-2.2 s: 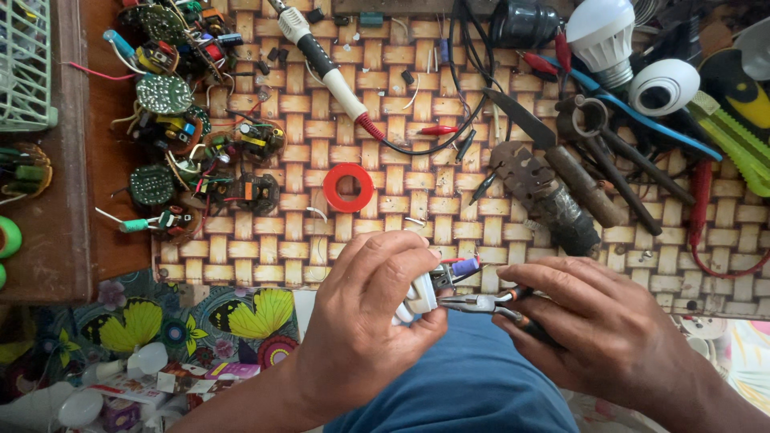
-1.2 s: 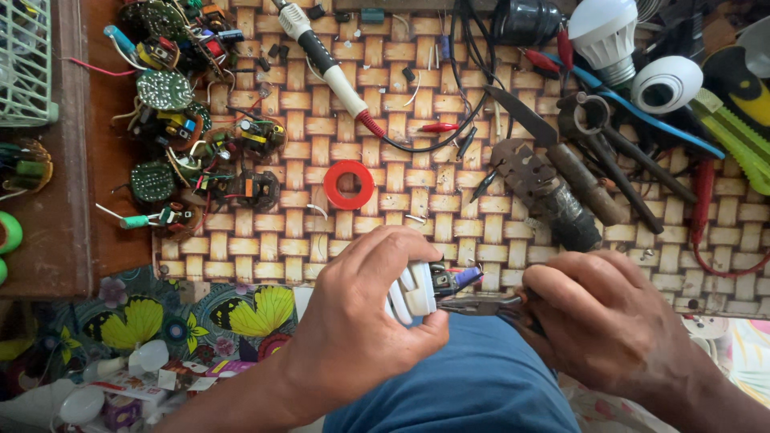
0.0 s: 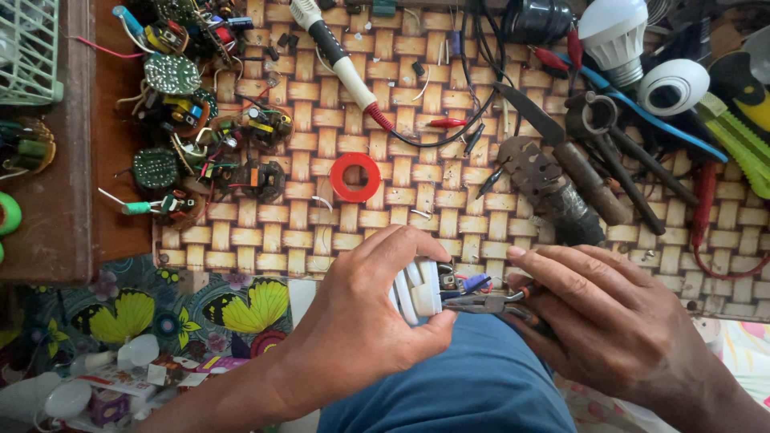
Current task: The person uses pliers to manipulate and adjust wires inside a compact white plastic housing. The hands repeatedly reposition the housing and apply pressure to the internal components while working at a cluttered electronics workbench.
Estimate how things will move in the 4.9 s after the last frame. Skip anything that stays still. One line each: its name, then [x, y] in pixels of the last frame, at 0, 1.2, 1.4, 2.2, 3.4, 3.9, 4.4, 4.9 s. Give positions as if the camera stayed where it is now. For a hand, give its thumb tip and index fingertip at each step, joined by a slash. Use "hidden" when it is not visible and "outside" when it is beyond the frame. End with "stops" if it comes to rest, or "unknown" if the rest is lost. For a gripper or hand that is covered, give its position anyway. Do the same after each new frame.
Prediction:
white CFL bulb housing with circuit board: [421, 290] [418, 288] [418, 287] [418, 285] [357, 221] [366, 212] [379, 221] [358, 258]
needle-nose pliers: [503, 304] [502, 303] [502, 303] [499, 300] [467, 234] [445, 215] [458, 223] [444, 246]
left hand: [443, 310]/[443, 260] [444, 314]/[442, 260] [441, 312]/[439, 260] [437, 307]/[437, 258] [388, 235]/[369, 192] [388, 225]/[374, 179] [397, 235]/[384, 185] [384, 265]/[369, 220]
right hand: [505, 318]/[520, 294] [506, 308]/[535, 309] [511, 306]/[535, 303] [497, 314]/[518, 296] [463, 246]/[485, 227] [450, 231]/[464, 209] [457, 237]/[485, 224] [451, 250]/[465, 227]

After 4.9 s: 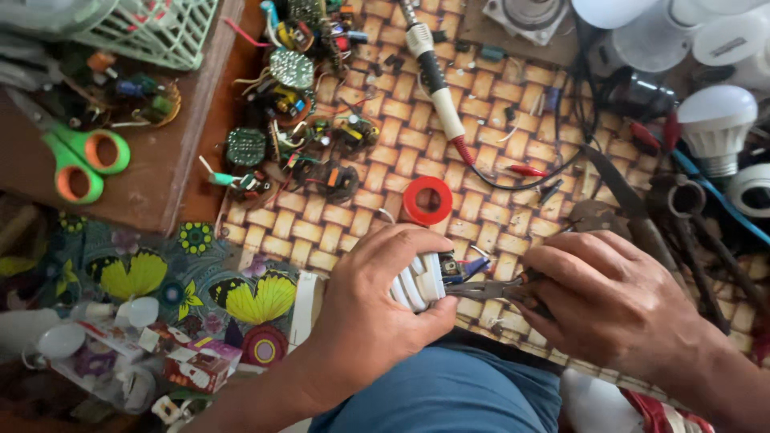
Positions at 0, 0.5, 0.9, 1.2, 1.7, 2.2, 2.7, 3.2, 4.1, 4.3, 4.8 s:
white CFL bulb housing with circuit board: [425, 281] [412, 291] [414, 288] [393, 270] [414, 284] [413, 282] [417, 284] [418, 286] [398, 282] [409, 284] [417, 286]
needle-nose pliers: [505, 291] [492, 298] [498, 298] [522, 274] [487, 294] [488, 297] [488, 297] [491, 299] [500, 300] [492, 301] [488, 299]
left hand: [447, 295]/[447, 248] [428, 308]/[427, 264] [434, 311]/[434, 267] [421, 286]/[408, 244] [425, 285]/[427, 252] [422, 279]/[425, 246] [423, 283]/[428, 249] [430, 290]/[430, 250] [423, 291]/[411, 250] [428, 284]/[421, 252] [426, 284]/[427, 250]
right hand: [511, 296]/[532, 278] [507, 293]/[519, 279] [520, 292]/[521, 275] [532, 264]/[534, 265] [489, 307]/[506, 292] [490, 314]/[510, 295] [491, 313]/[508, 296] [495, 309]/[514, 296] [515, 311]/[524, 291] [489, 313]/[508, 301] [488, 314]/[505, 296]

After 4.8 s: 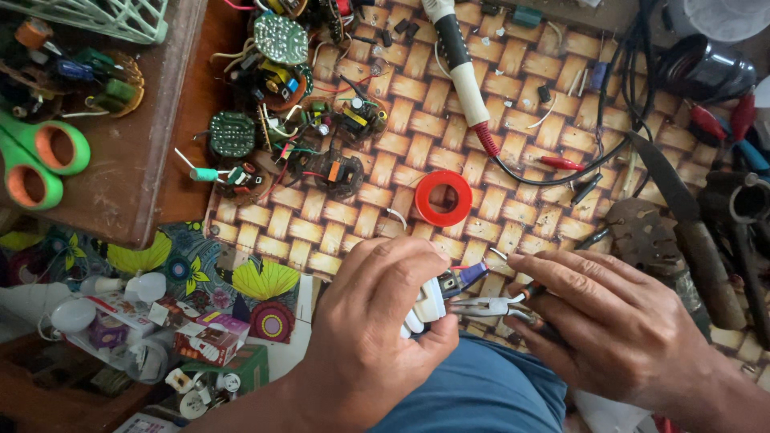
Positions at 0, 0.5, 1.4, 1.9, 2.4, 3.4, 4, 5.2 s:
white CFL bulb housing with circuit board: [430, 300] [431, 300] [443, 301] [408, 300] [406, 303] [393, 297] [391, 321] [395, 315]
needle-nose pliers: [508, 308] [507, 310] [519, 327] [549, 324] [512, 319] [506, 315] [492, 336] [488, 332]
left hand: [439, 295]/[442, 261] [440, 302]/[445, 260] [444, 295]/[460, 271] [433, 297]/[426, 270] [436, 306]/[424, 267] [424, 317]/[413, 263] [414, 333]/[410, 284] [418, 328]/[417, 278]
right hand: [508, 325]/[527, 304] [505, 327]/[527, 308] [528, 352]/[537, 347] [560, 334]/[576, 386] [508, 342]/[526, 317] [501, 332]/[525, 320] [483, 356]/[515, 347] [485, 349]/[511, 338]

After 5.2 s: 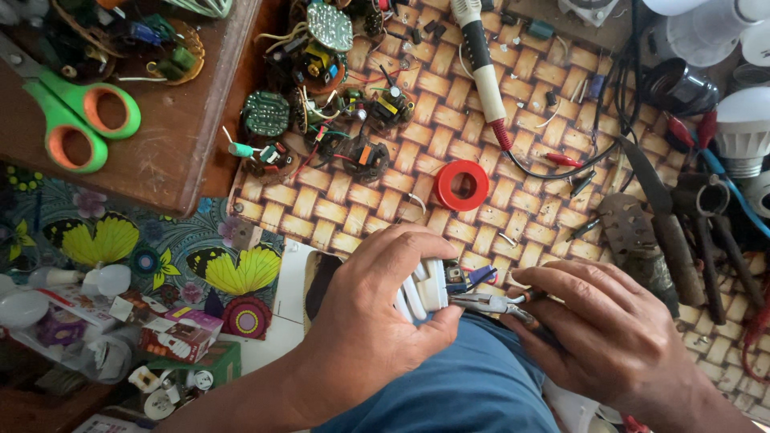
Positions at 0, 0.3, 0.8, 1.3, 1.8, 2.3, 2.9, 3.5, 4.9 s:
white CFL bulb housing with circuit board: [430, 287] [431, 291] [428, 298] [433, 305] [434, 310] [433, 312] [425, 312] [424, 321] [431, 319]
needle-nose pliers: [507, 306] [510, 310] [509, 311] [511, 318] [513, 325] [512, 325] [511, 322] [505, 329] [500, 327]
left hand: [448, 300]/[455, 253] [448, 308]/[455, 254] [452, 318]/[450, 268] [452, 325]/[455, 275] [458, 333]/[461, 281] [459, 339]/[460, 284] [452, 337]/[450, 291] [452, 334]/[450, 286] [444, 315]/[454, 285]
right hand: [504, 320]/[527, 310] [514, 321]/[536, 314] [523, 315]/[546, 312] [517, 332]/[536, 309] [524, 337]/[540, 317] [526, 335]/[540, 320] [530, 321]/[544, 303] [504, 345]/[524, 328] [496, 346]/[516, 332]

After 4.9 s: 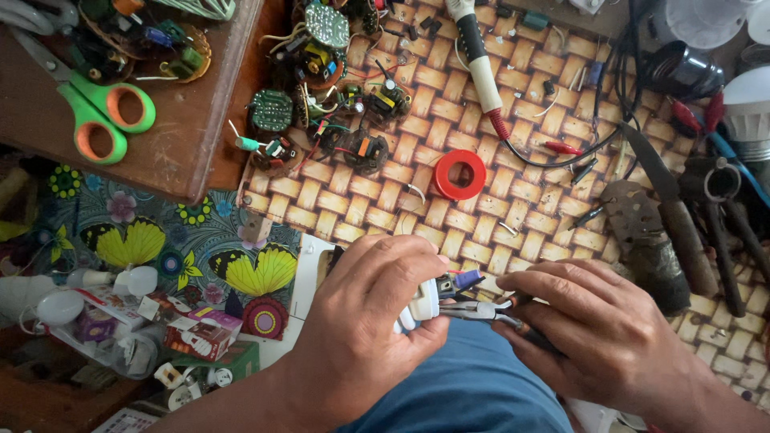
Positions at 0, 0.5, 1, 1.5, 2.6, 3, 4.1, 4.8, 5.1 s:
white CFL bulb housing with circuit board: [422, 300] [421, 300] [414, 295] [411, 292] [416, 295] [425, 297] [422, 298] [398, 284] [414, 293]
needle-nose pliers: [496, 312] [496, 313] [497, 307] [500, 303] [513, 311] [500, 309] [501, 311] [536, 293] [513, 314]
left hand: [437, 297]/[443, 265] [436, 306]/[439, 267] [433, 316]/[435, 269] [443, 323]/[438, 282] [445, 295]/[435, 263] [441, 297]/[445, 261] [445, 320]/[445, 269] [433, 311]/[423, 276] [445, 301]/[434, 260]
right hand: [491, 330]/[512, 317] [495, 325]/[521, 314] [514, 306]/[525, 287] [506, 284]/[525, 272] [506, 327]/[528, 316] [496, 328]/[518, 313] [512, 303]/[529, 299] [567, 289]/[563, 278] [508, 327]/[530, 317]

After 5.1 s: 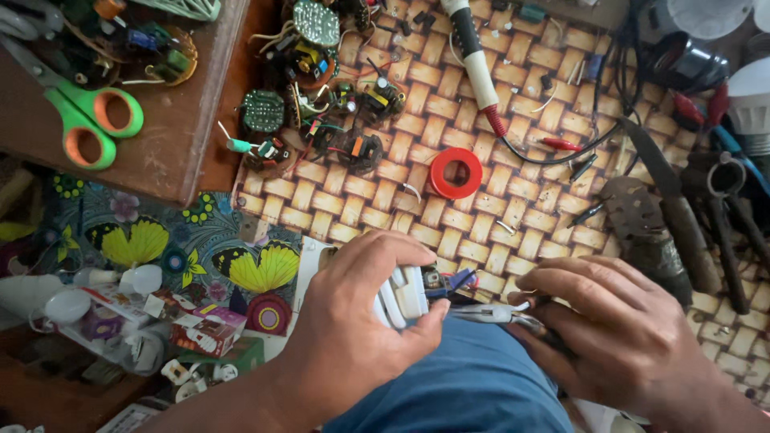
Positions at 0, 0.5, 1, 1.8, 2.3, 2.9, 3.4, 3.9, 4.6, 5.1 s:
white CFL bulb housing with circuit board: [407, 295] [419, 301] [418, 301] [420, 301] [410, 298] [412, 299] [414, 301] [419, 301] [422, 284] [422, 284]
needle-nose pliers: [509, 314] [496, 312] [494, 313] [494, 312] [493, 305] [500, 309] [502, 308] [506, 309] [506, 297] [509, 302]
left hand: [439, 302]/[426, 261] [431, 299]/[441, 264] [432, 299]/[438, 265] [433, 296]/[437, 265] [431, 314]/[431, 270] [445, 332]/[436, 295] [446, 325]/[439, 299] [449, 323]/[437, 274] [450, 294]/[433, 249] [445, 291]/[433, 246]
right hand: [504, 327]/[526, 317] [492, 334]/[510, 316] [491, 333]/[512, 319] [494, 325]/[517, 317] [512, 295]/[516, 278] [507, 284]/[521, 264] [509, 280]/[527, 258] [528, 304]/[548, 303] [506, 308]/[529, 310] [511, 315]/[531, 315]

